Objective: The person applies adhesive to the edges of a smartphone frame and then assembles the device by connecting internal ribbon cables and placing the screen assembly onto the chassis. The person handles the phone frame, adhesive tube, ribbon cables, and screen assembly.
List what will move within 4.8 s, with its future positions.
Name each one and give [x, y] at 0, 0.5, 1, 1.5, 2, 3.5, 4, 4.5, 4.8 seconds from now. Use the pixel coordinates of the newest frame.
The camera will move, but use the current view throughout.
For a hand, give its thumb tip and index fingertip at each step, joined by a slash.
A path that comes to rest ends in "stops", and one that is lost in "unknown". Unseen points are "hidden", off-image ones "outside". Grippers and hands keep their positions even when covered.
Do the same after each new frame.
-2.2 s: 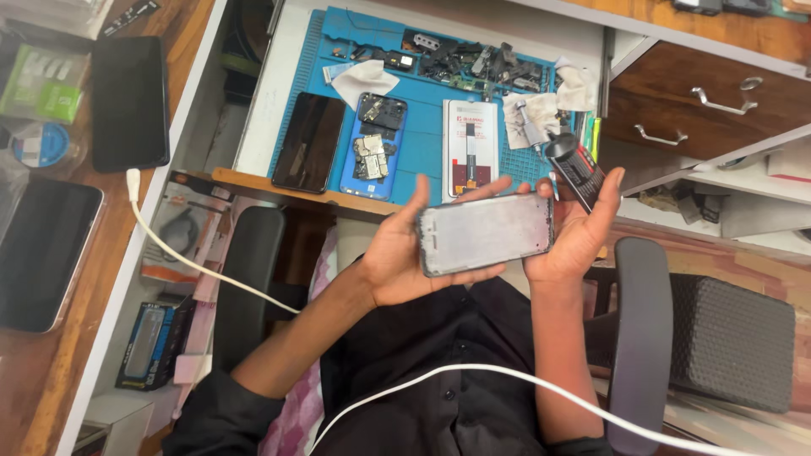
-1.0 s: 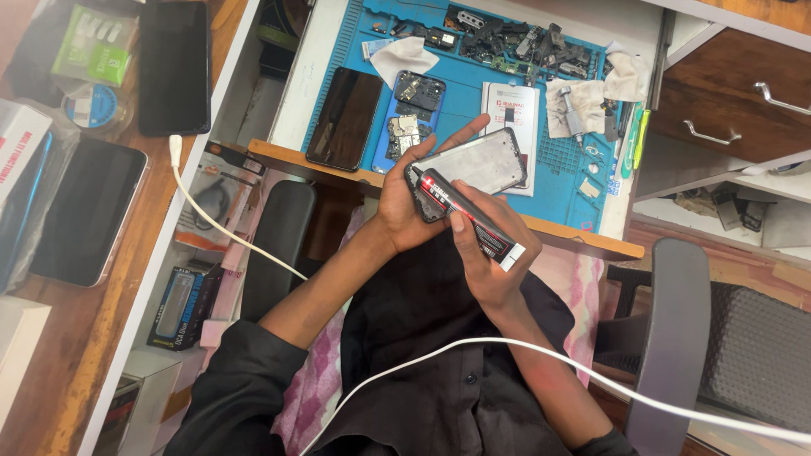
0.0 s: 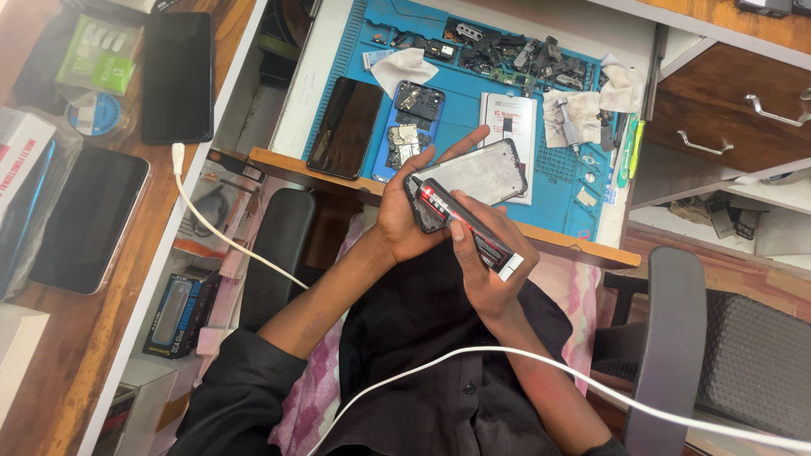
silver smartphone frame with black edges: [466, 184] [466, 185] [465, 188] [466, 188] [466, 188] [487, 201] [558, 201] [534, 214] [544, 210]
black and red adhesive tube: [468, 228] [474, 228] [481, 230] [474, 231] [478, 229] [573, 148] [669, 158] [635, 165] [648, 164]
blue-edged smartphone with white charging cable: [177, 77] [177, 77] [177, 77] [177, 77] [177, 77] [177, 77] [177, 77] [201, 71] [200, 76]
left hand: [431, 144]/[487, 131] [431, 145]/[487, 132] [431, 150]/[487, 136] [432, 149]/[487, 134] [429, 150]/[485, 135] [426, 145]/[480, 146] [234, 83]/[199, 63] [239, 77]/[185, 32] [236, 82]/[146, 14]
right hand: [454, 223]/[463, 196] [457, 220]/[467, 195] [464, 223]/[473, 196] [457, 225]/[468, 198] [462, 222]/[472, 197] [613, 149]/[557, 137] [688, 164]/[669, 137] [659, 169]/[626, 140] [675, 173]/[649, 140]

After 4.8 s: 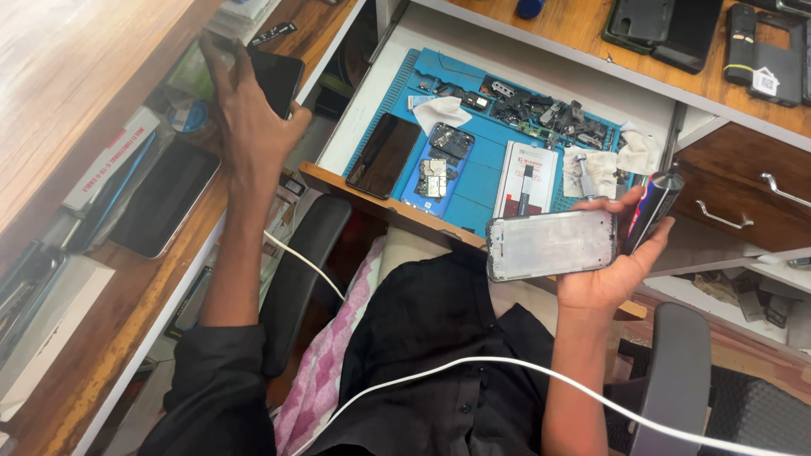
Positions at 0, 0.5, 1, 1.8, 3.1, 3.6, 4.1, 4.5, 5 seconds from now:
silver smartphone frame with black edges: [551, 244] [546, 248] [546, 249] [540, 250] [536, 251] [531, 251] [529, 251] [517, 243] [501, 243]
black and red adhesive tube: [650, 212] [640, 211] [641, 213] [632, 216] [625, 209] [619, 210] [618, 213] [614, 197] [622, 198]
blue-edged smartphone with white charging cable: [266, 96] [271, 101] [318, 135] [336, 146] [279, 102] [274, 96] [262, 110] stops
left hand: [294, 104]/[234, 45] [308, 109]/[243, 55] [343, 140]/[314, 66] [378, 160]/[330, 56] [311, 108]/[267, 40] [303, 100]/[287, 56] [293, 99]/[298, 60] [476, 204]/[510, 219] [487, 198]/[538, 200]
right hand: [675, 222]/[652, 190] [666, 222]/[639, 189] [664, 221]/[636, 191] [658, 221]/[634, 190] [651, 219]/[613, 192] [645, 220]/[612, 191] [645, 221]/[610, 190] [640, 205]/[603, 178] [656, 208]/[618, 177]

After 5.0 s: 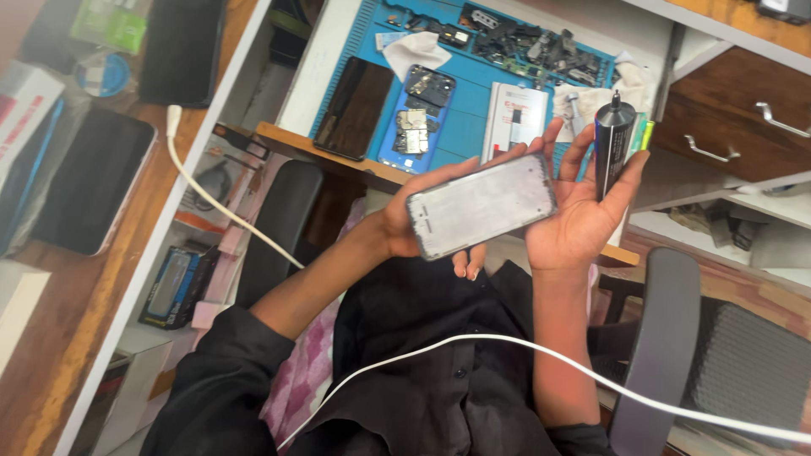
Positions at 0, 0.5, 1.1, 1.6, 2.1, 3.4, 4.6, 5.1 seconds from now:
silver smartphone frame with black edges: [482, 206] [457, 185] [445, 181] [449, 185] stops
black and red adhesive tube: [612, 149] [623, 192] [478, 247] [456, 241] [458, 241] [465, 240] stops
left hand: [465, 157]/[521, 156] [434, 139]/[499, 143] [415, 140]/[474, 112] [418, 146]/[480, 127] [430, 146]/[488, 126] [429, 148]/[486, 130] [431, 146]/[489, 128] [432, 142]/[492, 125]
right hand: [649, 160]/[608, 127] [672, 209]/[629, 167] [470, 253]/[478, 212] [444, 244]/[453, 207] [445, 243]/[453, 209] [455, 242]/[462, 207] stops

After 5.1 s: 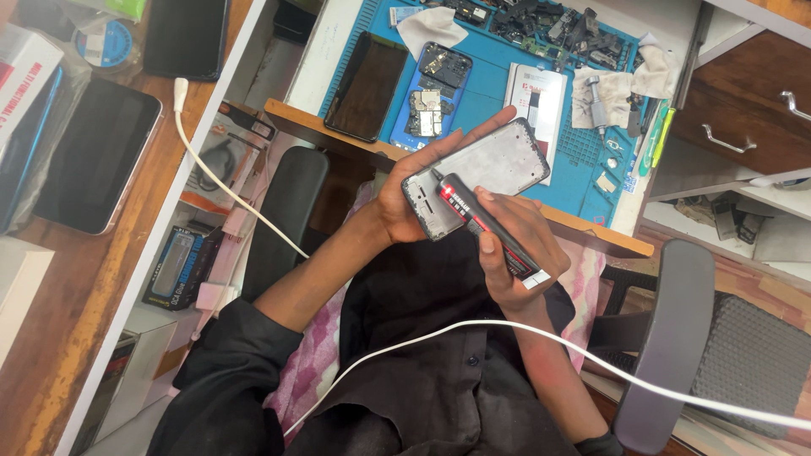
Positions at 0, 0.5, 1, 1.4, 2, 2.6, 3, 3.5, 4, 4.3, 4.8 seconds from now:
black and red adhesive tube: [492, 231] [499, 228] [494, 230] [497, 230] [505, 227] [506, 226] [503, 228] [508, 224] [507, 226] [511, 225] [518, 222]
right hand: [482, 230]/[489, 195] [489, 226]/[496, 194] [487, 230]/[492, 196] [488, 228]/[494, 195] [495, 225]/[501, 191] [496, 222]/[503, 191] [495, 226]/[500, 194] [499, 223]/[505, 191] [499, 224]/[504, 192] [504, 224]/[508, 190] [510, 219]/[515, 187]

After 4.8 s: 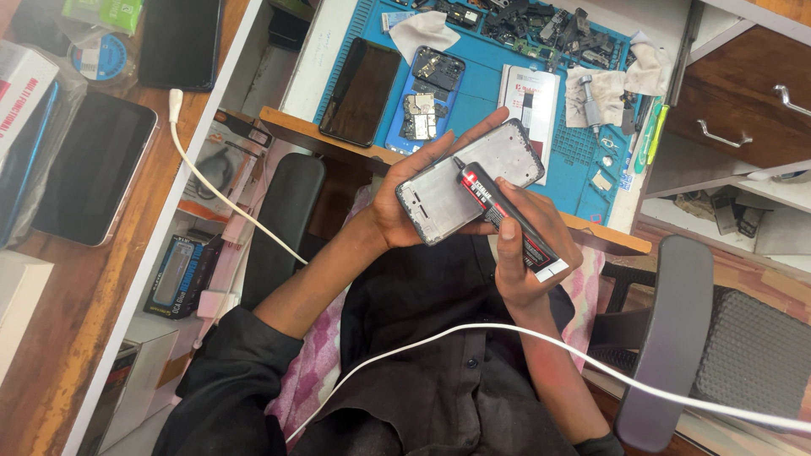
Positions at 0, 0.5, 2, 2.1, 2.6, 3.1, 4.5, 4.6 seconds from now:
black and red adhesive tube: [512, 222] [512, 222] [523, 219] [524, 218] stops
right hand: [504, 219]/[509, 187] [504, 219]/[508, 188] [520, 214]/[522, 184] [519, 213]/[522, 183] [526, 210]/[526, 181] stops

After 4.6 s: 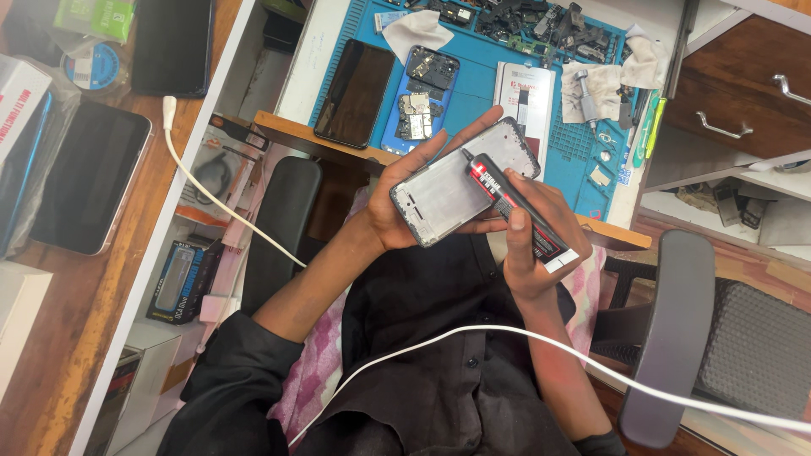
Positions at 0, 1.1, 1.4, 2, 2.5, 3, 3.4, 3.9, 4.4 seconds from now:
black and red adhesive tube: [521, 212] [536, 205] [535, 205] [529, 206] [542, 201] [545, 200] [551, 199] stops
right hand: [515, 208]/[519, 178] [530, 198]/[535, 167] [529, 199]/[534, 170] [521, 204]/[527, 172] [538, 196]/[543, 165] [540, 196]/[545, 165] [547, 194]/[551, 163] [541, 196]/[548, 165] [549, 192]/[555, 162]

